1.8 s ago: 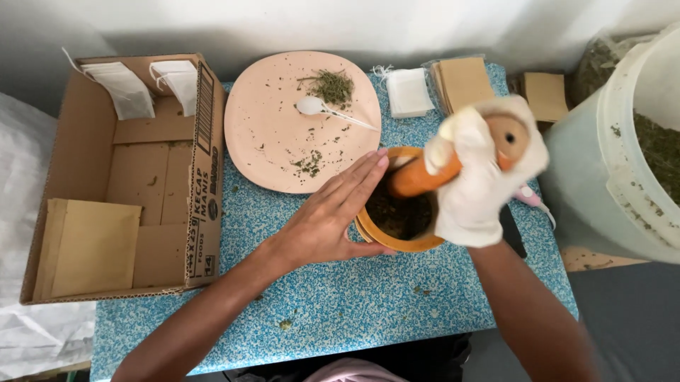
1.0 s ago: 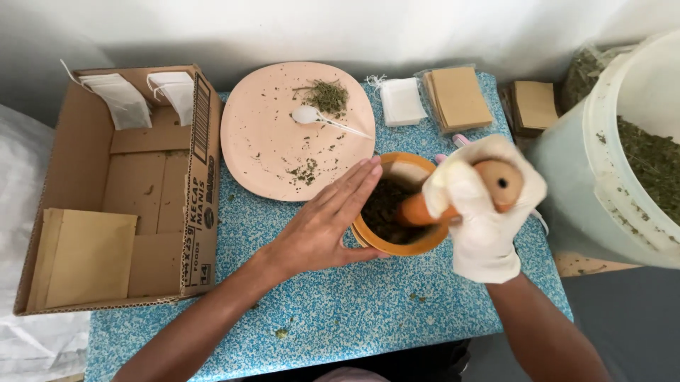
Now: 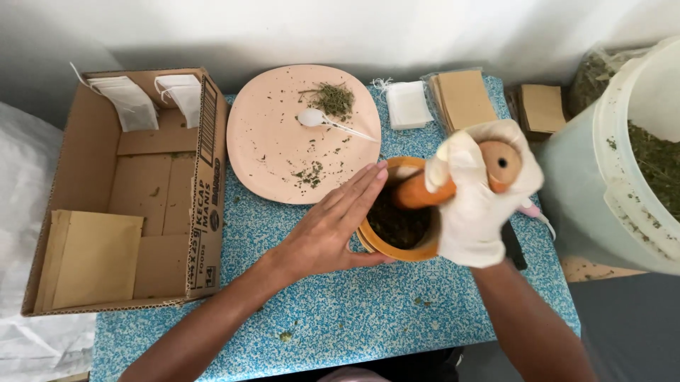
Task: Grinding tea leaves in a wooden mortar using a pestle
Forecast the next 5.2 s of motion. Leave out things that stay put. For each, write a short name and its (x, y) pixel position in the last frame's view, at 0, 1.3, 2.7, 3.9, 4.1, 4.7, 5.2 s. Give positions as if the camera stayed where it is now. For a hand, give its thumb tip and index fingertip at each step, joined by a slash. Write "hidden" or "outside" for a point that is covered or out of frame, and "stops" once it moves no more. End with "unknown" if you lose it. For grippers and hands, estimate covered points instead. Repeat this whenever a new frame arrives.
wooden pestle: (447, 183) (428, 179) (430, 185) (447, 196) (433, 177) (441, 187) (427, 193)
right hand: (454, 139)/(461, 152) (435, 129)/(437, 148) (422, 134)/(432, 152) (434, 174)/(447, 177) (443, 130)/(446, 155) (418, 165)/(423, 171) (397, 151)/(409, 169)

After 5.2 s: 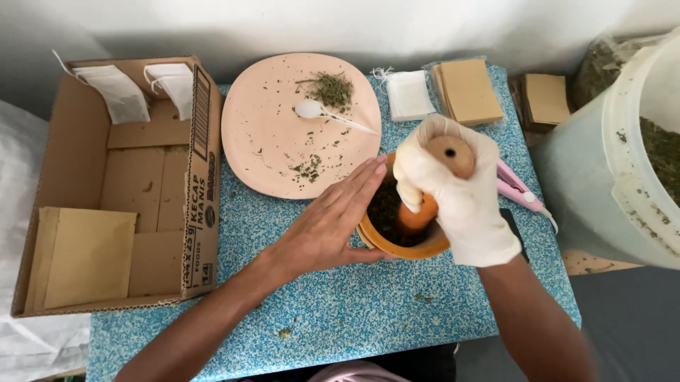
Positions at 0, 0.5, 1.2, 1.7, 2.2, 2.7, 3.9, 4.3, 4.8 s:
wooden pestle: (430, 191) (449, 190) (455, 178) (429, 174) (430, 176) (459, 184) (430, 181) (448, 193) (455, 180)
right hand: (399, 146)/(412, 165) (425, 151)/(432, 161) (457, 132)/(455, 147) (434, 123)/(433, 138) (428, 125)/(436, 140) (452, 136)/(452, 156) (424, 130)/(429, 150) (420, 146)/(429, 163) (453, 142)/(458, 150)

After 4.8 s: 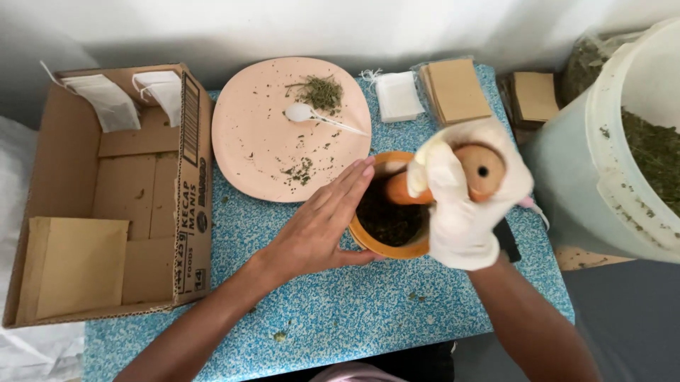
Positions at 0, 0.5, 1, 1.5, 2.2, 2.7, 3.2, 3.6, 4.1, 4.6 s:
wooden pestle: (436, 181) (413, 182) (422, 188) (417, 182) (439, 172) (411, 186) (420, 173) (416, 185) (404, 174) (424, 196)
right hand: (432, 145)/(439, 152) (408, 122)/(418, 148) (395, 145)/(406, 160) (403, 137)/(409, 149) (455, 116)/(454, 136) (412, 126)/(417, 153) (433, 123)/(437, 140) (413, 129)/(421, 153) (403, 112)/(414, 135) (407, 161)/(412, 166)

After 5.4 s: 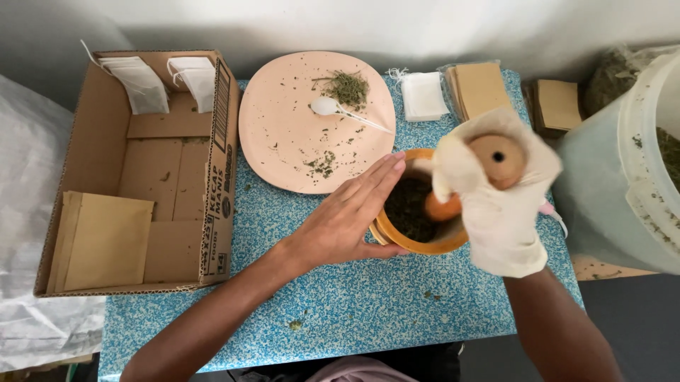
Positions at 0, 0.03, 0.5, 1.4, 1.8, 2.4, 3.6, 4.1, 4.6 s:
wooden pestle: (465, 185) (459, 188) (445, 169) (460, 182) (456, 197) (443, 194) (440, 198) (455, 201) (460, 199)
right hand: (440, 146)/(452, 148) (435, 147)/(445, 153) (449, 115)/(453, 136) (443, 150)/(449, 155) (502, 142)/(468, 168) (436, 156)/(447, 161) (427, 167)/(433, 173) (446, 161)/(450, 175) (455, 158)/(459, 171)

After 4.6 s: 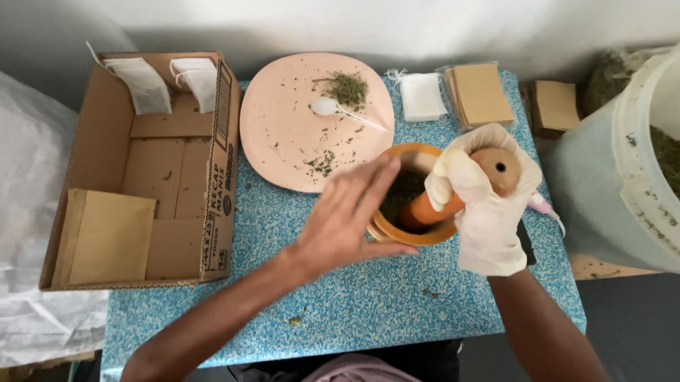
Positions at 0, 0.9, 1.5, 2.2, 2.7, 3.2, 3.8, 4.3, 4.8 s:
wooden pestle: (453, 195) (452, 205) (441, 198) (447, 188) (449, 189) (452, 193) (460, 186) (468, 195) (455, 193)
right hand: (447, 155)/(452, 168) (445, 160)/(457, 168) (437, 158)/(448, 174) (441, 150)/(449, 156) (440, 156)/(448, 155) (446, 154)/(451, 156) (441, 153)/(454, 156) (455, 158)/(470, 160) (443, 151)/(454, 160)

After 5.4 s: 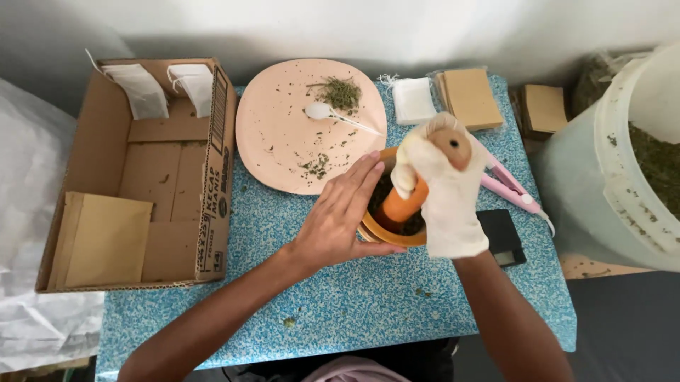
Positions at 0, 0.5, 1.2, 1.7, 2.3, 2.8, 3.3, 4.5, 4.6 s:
wooden pestle: (422, 180) (426, 191) (427, 193) (453, 178) (422, 174) (418, 180) (430, 178) (434, 187) (435, 184)
right hand: (404, 140)/(415, 151) (402, 151)/(414, 162) (410, 157)/(418, 174) (448, 132)/(456, 152) (411, 137)/(418, 148) (399, 151)/(409, 154) (414, 145)/(422, 150) (413, 160)/(422, 165) (413, 159)/(422, 163)

